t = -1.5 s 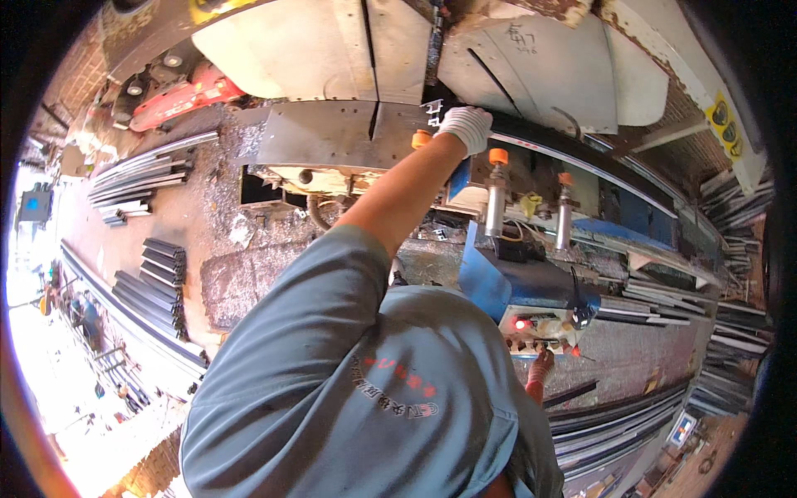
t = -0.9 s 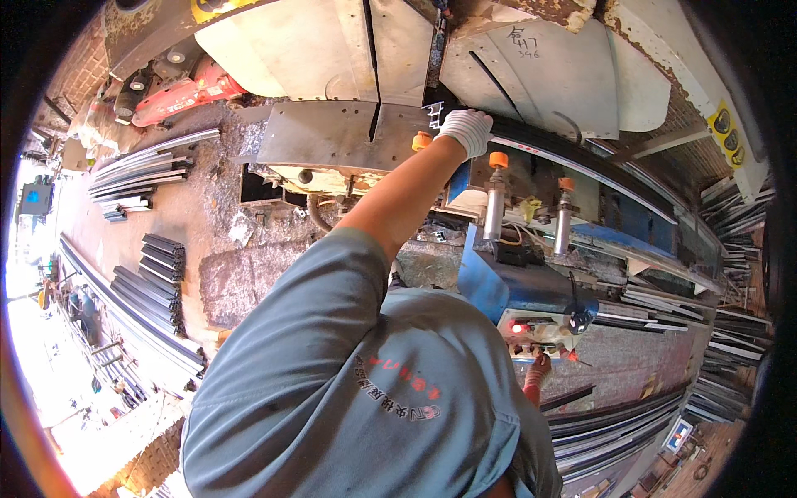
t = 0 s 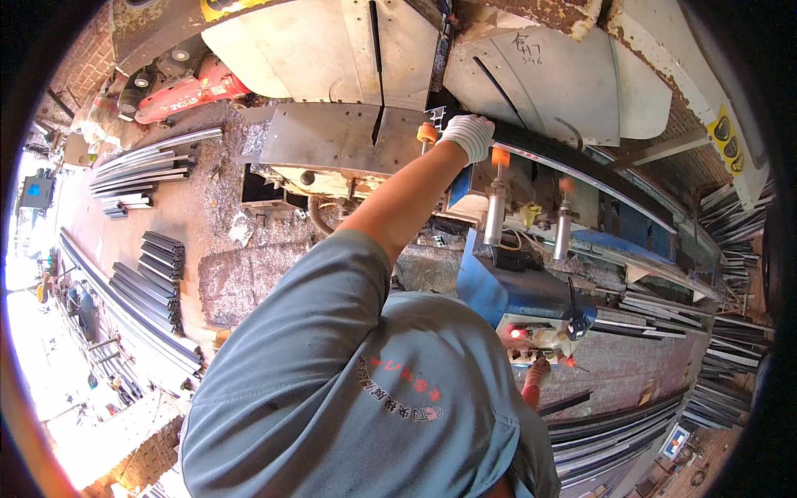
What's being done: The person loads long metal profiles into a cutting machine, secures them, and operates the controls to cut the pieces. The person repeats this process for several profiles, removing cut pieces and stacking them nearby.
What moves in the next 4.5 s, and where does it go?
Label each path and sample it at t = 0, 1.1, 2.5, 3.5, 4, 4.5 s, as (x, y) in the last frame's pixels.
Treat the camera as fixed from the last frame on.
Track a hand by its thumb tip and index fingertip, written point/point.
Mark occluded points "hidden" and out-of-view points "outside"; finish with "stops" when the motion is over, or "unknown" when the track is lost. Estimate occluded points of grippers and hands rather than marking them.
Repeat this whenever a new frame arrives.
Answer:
long black metal profile: (575, 161) (577, 162) (575, 161) (575, 161) (553, 150) (553, 150)
left hand: (491, 143)/(482, 132) (492, 142)/(481, 130) (490, 143)/(482, 132) (493, 144)/(486, 132) (457, 227)/(458, 204) (441, 233)/(449, 220)
right hand: (534, 361)/(538, 358) (536, 355)/(543, 354) (536, 356)/(541, 357) (534, 362)/(535, 364) (542, 365)/(541, 370) (542, 373)/(544, 375)

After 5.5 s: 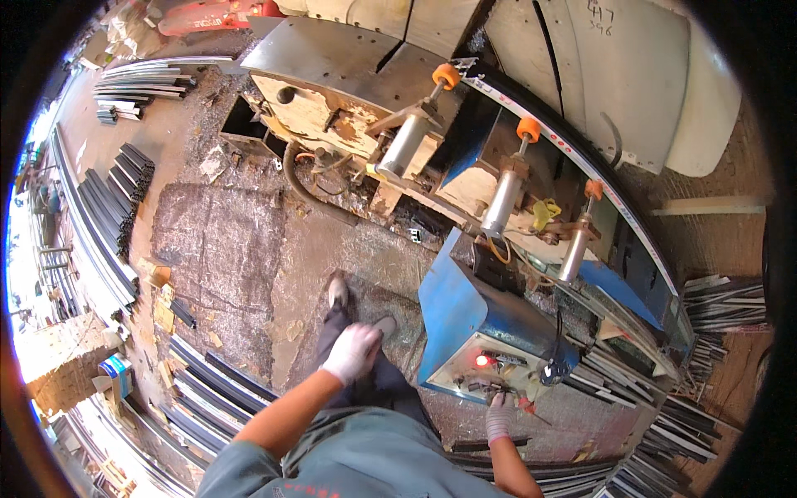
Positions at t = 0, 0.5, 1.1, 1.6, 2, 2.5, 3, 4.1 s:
left hand: (376, 347)/(375, 345) (341, 406)/(328, 387) (333, 400)/(323, 376) (334, 388)/(322, 366) (337, 390)/(325, 370) (296, 369)/(292, 359) (275, 351)/(274, 344) (258, 260)/(255, 259)
right hand: (500, 394)/(501, 396) (508, 402)/(508, 401) (503, 400)/(508, 398) (496, 405)/(512, 401) (485, 403)/(502, 401) (479, 392)/(499, 387) (499, 380)/(526, 377) (514, 379)/(526, 388)

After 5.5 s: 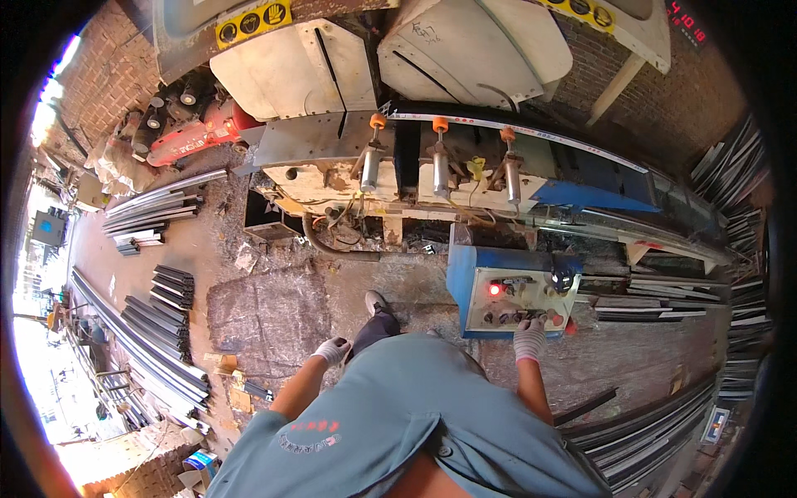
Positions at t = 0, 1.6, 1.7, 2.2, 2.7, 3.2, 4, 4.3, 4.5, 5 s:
left hand: (350, 345)/(346, 346) (336, 366)/(335, 361) (337, 365)/(335, 361) (332, 369)/(333, 364) (332, 365)/(334, 358) (330, 362)/(332, 356) (342, 360)/(340, 360) (341, 364)/(338, 364) (346, 365)/(343, 364) (352, 360)/(349, 359)
right hand: (528, 320)/(531, 323) (521, 303)/(527, 304) (511, 306)/(517, 308) (483, 308)/(488, 314) (495, 309)/(495, 311) (527, 302)/(533, 302) (523, 329)/(529, 323) stops

